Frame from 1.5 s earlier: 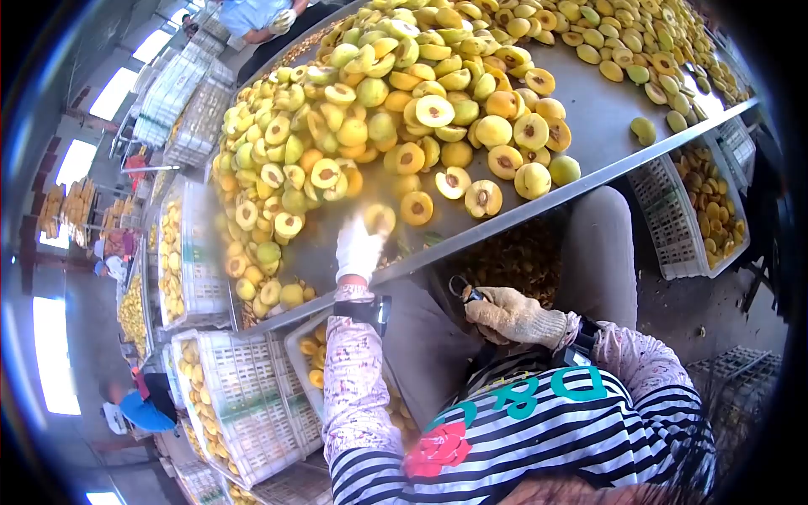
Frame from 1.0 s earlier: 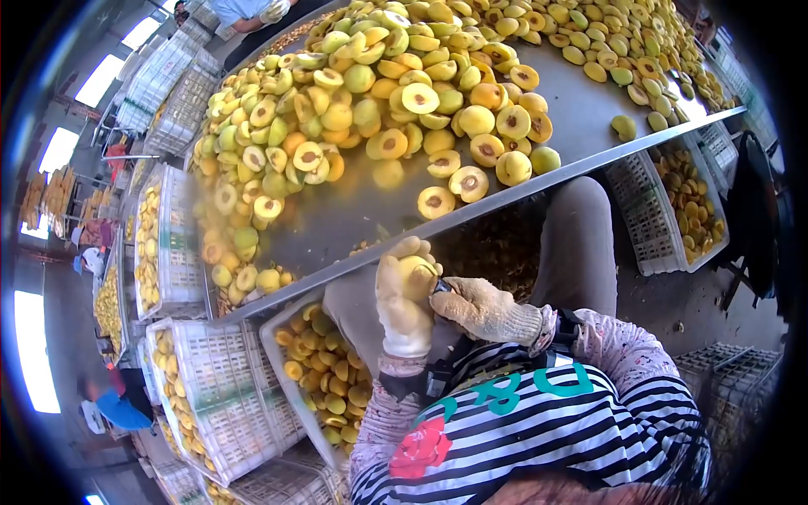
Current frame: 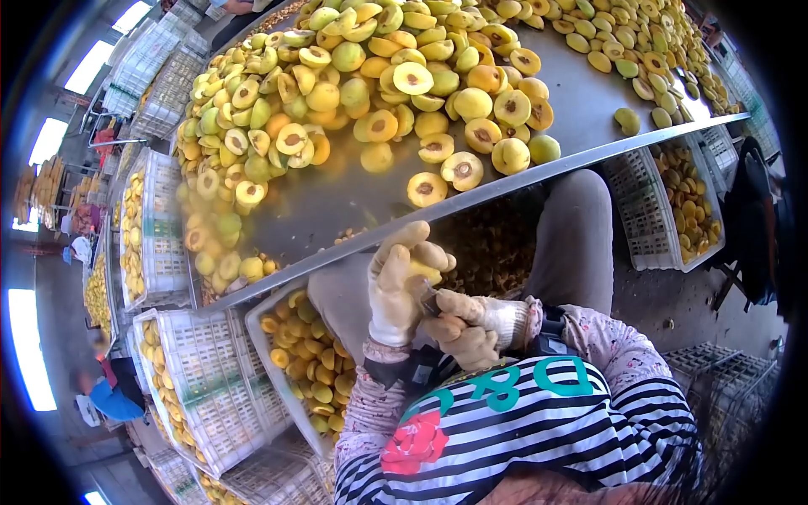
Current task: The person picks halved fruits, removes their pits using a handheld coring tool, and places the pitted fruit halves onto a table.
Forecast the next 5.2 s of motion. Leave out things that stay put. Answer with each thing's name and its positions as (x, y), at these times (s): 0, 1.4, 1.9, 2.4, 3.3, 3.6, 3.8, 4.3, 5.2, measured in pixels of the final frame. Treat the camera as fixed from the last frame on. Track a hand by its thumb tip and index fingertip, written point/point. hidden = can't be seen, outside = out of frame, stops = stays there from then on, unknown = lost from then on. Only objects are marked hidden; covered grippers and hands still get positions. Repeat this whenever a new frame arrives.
metal coring tool: (429, 303) (479, 232) (419, 288) (410, 295) (428, 315) (419, 324) (402, 343) (415, 274) (481, 230)
yellow peach half: (427, 189) (423, 193) (403, 267) (390, 277) (425, 296) (415, 306) (409, 326) (321, 324) hidden
yellow peach half: (376, 157) (376, 157) (376, 157) (376, 157) (376, 157) (376, 157) (376, 157) (376, 157) (392, 171)
left hand: (400, 253)/(424, 227) (434, 192)/(420, 170) (369, 257)/(388, 251) (346, 265)/(375, 258) (418, 268)/(440, 257) (403, 281)/(427, 272) (399, 298)/(425, 291) (298, 321)/(297, 300) (406, 181)/(402, 159)
right hand: (441, 295)/(456, 333) (479, 258)/(484, 278) (409, 308)/(421, 310) (398, 317)/(409, 313) (422, 326)/(438, 345) (413, 343)/(431, 361) (410, 355)/(433, 376) (419, 290)/(431, 320) (481, 251)/(494, 280)

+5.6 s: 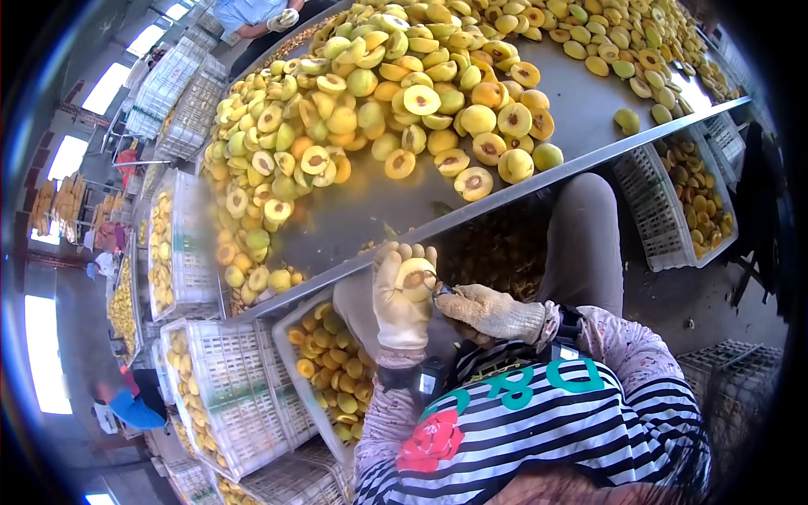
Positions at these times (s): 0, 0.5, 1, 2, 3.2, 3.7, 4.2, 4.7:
metal coring tool: (438, 287) (424, 297) (419, 306) (416, 341) (505, 225) (452, 284) (434, 303) (412, 329)
yellow peach half: (415, 276) (411, 279) (411, 290) (399, 311) hidden hidden hidden hidden
yellow peach half: (399, 163) (399, 163) (399, 163) (399, 163) (428, 179) (435, 269) (410, 291) (408, 298)
left hand: (388, 258)/(391, 248) (386, 259)/(394, 243) (390, 269)/(400, 251) (391, 290)/(414, 276) (435, 176)/(422, 162) (404, 243)/(430, 247) (386, 270)/(405, 254) (387, 264)/(403, 253)
right hand: (441, 302)/(456, 328) (418, 307)/(436, 336) (417, 312)/(438, 339) (433, 335)/(450, 368) (505, 243)/(514, 268) (442, 301)/(449, 305) (423, 323)/(431, 325) (425, 322)/(447, 359)

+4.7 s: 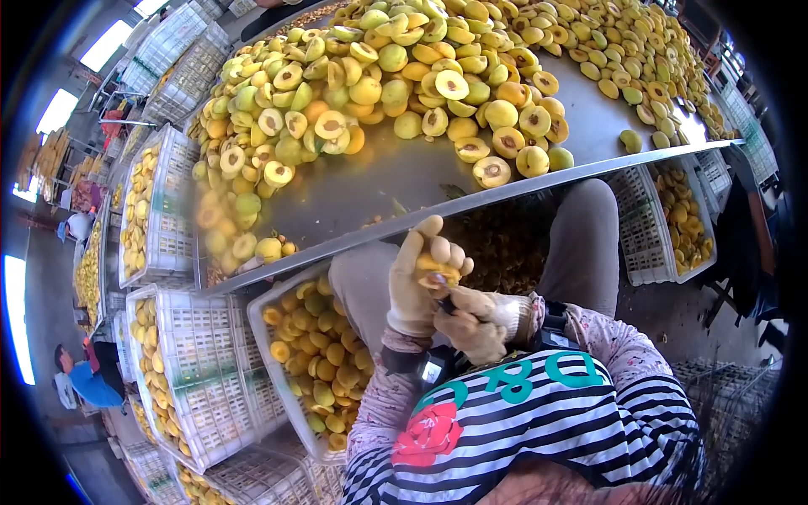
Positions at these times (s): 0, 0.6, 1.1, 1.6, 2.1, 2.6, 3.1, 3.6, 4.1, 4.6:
metal coring tool: (444, 300) (467, 238) (571, 201) (470, 264) (444, 282) (447, 293) (442, 315) (447, 243) (528, 203) (526, 206)
yellow peach half: (491, 172) (491, 172) (498, 167) (454, 241) (431, 258) (446, 275) (441, 289) hidden hidden hidden
yellow peach half: (434, 121) (434, 121) (434, 121) (434, 121) (434, 121) (434, 121) (434, 121) (434, 121) (440, 129) (445, 139)
left hand: (415, 233)/(436, 221) (327, 330)/(311, 323) (507, 171)/(492, 153) (423, 221)/(443, 216) (397, 236)/(425, 237) (433, 252)/(453, 267) (415, 244)/(447, 274) (334, 342)/(320, 343) (432, 123)/(438, 105) (453, 141)/(452, 132)
right hand: (463, 292)/(477, 335) (469, 249)/(473, 284) (564, 221)/(562, 248) (465, 278)/(461, 284) (429, 298)/(439, 316) (439, 305)/(458, 331) (448, 316)/(472, 338) (458, 259)/(460, 295) (528, 215)/(523, 248) (523, 220)/(525, 251)

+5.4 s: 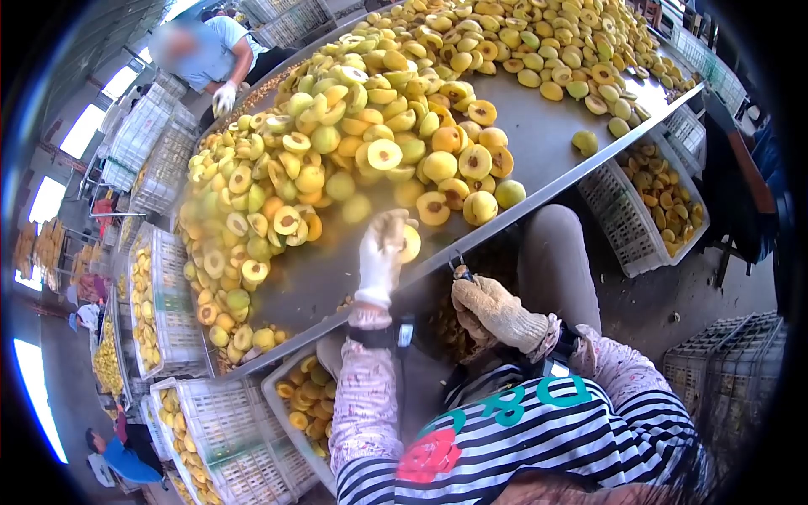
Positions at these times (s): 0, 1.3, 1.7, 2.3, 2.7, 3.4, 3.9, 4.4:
metal coring tool: (460, 268) (413, 346) (414, 340) (408, 363) (401, 363) (396, 369) (404, 396) (407, 314)
yellow peach half: (405, 242) (395, 342) (390, 337) (396, 344) (390, 349) (385, 359) (389, 338) hidden
left hand: (398, 220)/(405, 218) (394, 333)/(396, 327) (368, 331)/(386, 312) (382, 320)/(406, 333) (385, 324)/(404, 342) (375, 332)/(400, 352) (370, 311)/(376, 323) (335, 417)/(322, 418)
right hand: (456, 288)/(461, 308) (412, 363)/(423, 343) (404, 362)/(417, 359) (411, 364)/(431, 386) (408, 370)/(416, 393) (402, 377)/(420, 393) (417, 370)/(432, 412) (413, 324)/(417, 354)

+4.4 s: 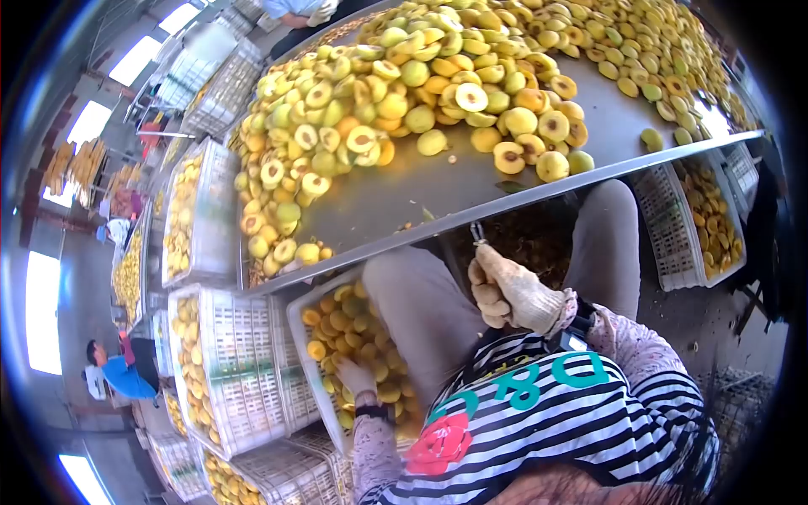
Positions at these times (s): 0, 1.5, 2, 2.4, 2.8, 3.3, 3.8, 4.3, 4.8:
metal coring tool: (478, 236) (488, 268) (478, 271) (485, 270) (488, 275) (482, 304) (477, 241) (519, 215) (506, 234)
yellow peach half: (530, 148) (457, 261) (462, 256) (474, 250) (486, 248) (471, 276) hidden hidden hidden
yellow peach half: (432, 143) (432, 143) (432, 143) (432, 143) (432, 143) (432, 143) (432, 143) (431, 143) (470, 228)
left hand: (357, 352)/(343, 352) (440, 245)/(448, 234) (433, 233)/(457, 233) (448, 227)/(474, 230) (461, 230)/(490, 238) (464, 239)/(481, 275) (363, 328)/(351, 323) (435, 146)/(437, 127) (460, 197)/(479, 191)
right hand: (483, 247)/(479, 280) (487, 281)/(485, 298) (462, 286)/(464, 294) (474, 286)/(470, 289) (479, 285)/(476, 294) (500, 296)/(513, 330) (478, 256)/(483, 287) (517, 227)/(520, 255) (505, 244)/(507, 270)

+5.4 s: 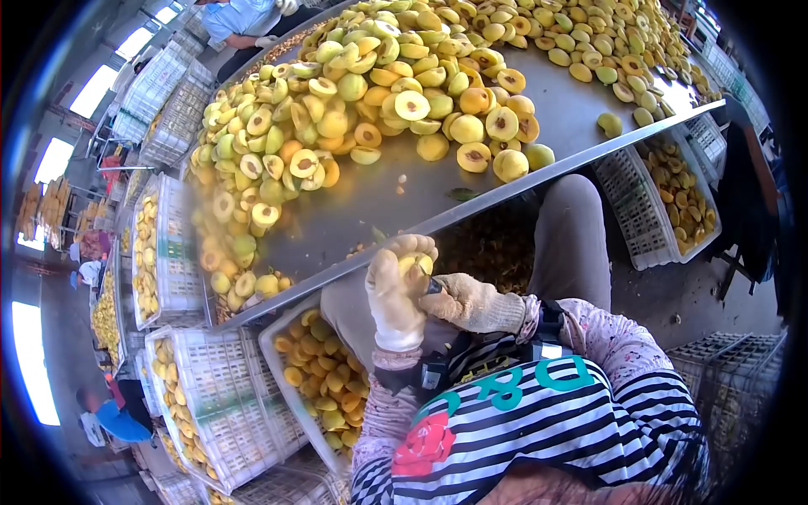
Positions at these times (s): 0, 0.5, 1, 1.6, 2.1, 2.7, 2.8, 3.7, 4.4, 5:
metal coring tool: (432, 285) (438, 300) (429, 296) (415, 310) (416, 312) (436, 307) (440, 268) (394, 291) (383, 310) (379, 310)
yellow peach half: (415, 265) (418, 278) (413, 274) (404, 294) (413, 294) (406, 285) (411, 293) hidden hidden hidden
left hand: (380, 255)/(411, 243) (387, 264)/(417, 250) (378, 255)/(409, 238) (395, 268)/(426, 251) (406, 266)/(429, 252) (382, 261)/(397, 245) (388, 269)/(407, 255) (336, 367)/(320, 352) (364, 407)/(343, 397) (354, 447)/(333, 447)
right hand: (420, 299)/(428, 309) (431, 326)/(436, 333) (428, 311)/(449, 331) (414, 327)/(437, 340) (410, 325)/(431, 336) (428, 332)/(434, 321) (427, 300)/(434, 274) (392, 311)/(404, 320) (384, 328)/(396, 337) (380, 327)/(390, 336)

